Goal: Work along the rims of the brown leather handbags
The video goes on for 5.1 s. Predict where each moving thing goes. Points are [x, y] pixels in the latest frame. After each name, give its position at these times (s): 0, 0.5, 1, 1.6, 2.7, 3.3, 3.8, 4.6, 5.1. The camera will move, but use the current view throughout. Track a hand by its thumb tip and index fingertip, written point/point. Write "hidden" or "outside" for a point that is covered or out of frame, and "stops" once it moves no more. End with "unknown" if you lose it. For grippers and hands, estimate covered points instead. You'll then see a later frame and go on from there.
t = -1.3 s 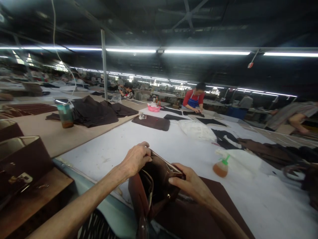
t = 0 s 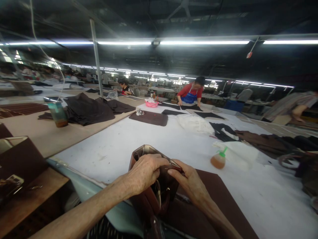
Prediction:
left hand: [156, 171]/[168, 172] [163, 175]/[163, 177] [159, 162]/[159, 168] [156, 156]/[156, 161] [155, 156]/[157, 161] [137, 165]/[146, 156] [142, 164]/[145, 159] stops
right hand: [171, 171]/[168, 169] [173, 170]/[168, 165] [172, 166]/[172, 174] [172, 163]/[172, 172] [162, 162]/[162, 159] [162, 163]/[170, 172] [163, 163]/[170, 172] [167, 163]/[165, 164] [149, 157]/[153, 164]

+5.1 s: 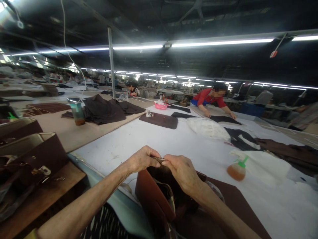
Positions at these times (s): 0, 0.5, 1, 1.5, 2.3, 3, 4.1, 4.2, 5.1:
brown leather handbag: [165, 198] [164, 196] [164, 196] [165, 195] [162, 203] [163, 194] [155, 205] [154, 204] [162, 203]
left hand: [159, 167]/[163, 165] [151, 168]/[153, 165] [144, 162]/[145, 165] [148, 160]/[148, 167] [146, 162]/[150, 156] [151, 190]/[146, 156] [144, 175]/[144, 178] [144, 175]/[142, 180] [154, 177]/[162, 174]
right hand: [165, 161]/[169, 169] [163, 160]/[167, 168] [162, 159]/[167, 168] [163, 160]/[167, 167] [150, 166]/[151, 166] [178, 161]/[181, 165] [183, 177]/[192, 183] [182, 177]/[191, 183] [187, 179]/[196, 184]

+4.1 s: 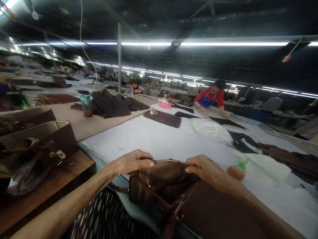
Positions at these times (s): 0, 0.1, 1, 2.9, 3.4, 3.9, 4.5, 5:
brown leather handbag: [163, 189] [162, 188] [169, 188] hidden [166, 192] [166, 193] [167, 193] [170, 192]
left hand: [154, 163]/[153, 167] [154, 163]/[151, 168] [162, 166]/[169, 164] unknown

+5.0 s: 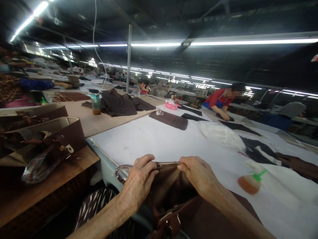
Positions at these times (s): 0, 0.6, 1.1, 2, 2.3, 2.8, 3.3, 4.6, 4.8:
brown leather handbag: [174, 199] [173, 197] [174, 196] [170, 199] [171, 200] [170, 200] [167, 206] [175, 220] [176, 221]
left hand: [154, 169]/[157, 171] [153, 163]/[153, 170] [154, 162]/[153, 168] [152, 168]/[153, 162] [158, 165]/[158, 170] [157, 162]/[156, 169] [159, 168]/[157, 177] [163, 174]/[161, 185] [163, 173]/[161, 184]
right hand: [182, 166]/[184, 174] [177, 169]/[177, 171] [176, 162]/[180, 170] [167, 163]/[171, 171] [166, 164]/[170, 172] [171, 159]/[167, 158] [165, 184]/[171, 189] [171, 195]/[174, 208] [176, 200]/[180, 210]

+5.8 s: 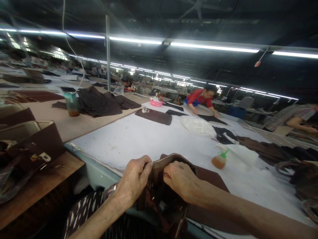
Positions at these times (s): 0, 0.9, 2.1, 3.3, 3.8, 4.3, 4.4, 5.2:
brown leather handbag: [167, 196] [165, 196] [163, 200] [180, 208] [176, 172] [156, 174] [156, 181] [152, 179]
left hand: [152, 162]/[150, 173] [145, 167]/[146, 176] [141, 176]/[144, 179] [147, 170]/[146, 170] [140, 175]/[135, 157] [125, 161]/[135, 153] [125, 160]/[133, 154] [127, 160]/[144, 150]
right hand: [167, 175]/[170, 183] [155, 167]/[159, 171] [149, 174]/[153, 180] [160, 180]/[158, 180] [193, 155]/[196, 146] [178, 173]/[176, 170] [186, 173]/[186, 170] [178, 161]/[172, 158]

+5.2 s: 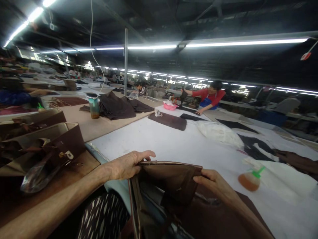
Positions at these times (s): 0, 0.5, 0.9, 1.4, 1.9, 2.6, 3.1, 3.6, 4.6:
brown leather handbag: [163, 196] [168, 183] [168, 182] [168, 181] [168, 181] [167, 182] [167, 183] [164, 183] [164, 184]
left hand: [136, 169]/[155, 160] [151, 167]/[163, 166] [152, 164]/[163, 163] [151, 163]/[163, 162] [149, 164]/[162, 164] [150, 165]/[163, 165] [148, 166]/[162, 166] stops
right hand: [194, 177]/[187, 173] [197, 173]/[193, 161] [198, 169]/[192, 167] [195, 163]/[192, 166] [194, 162]/[191, 165] [194, 164]/[188, 166] [183, 160]/[187, 167] [175, 158]/[178, 164] [170, 159]/[172, 165]

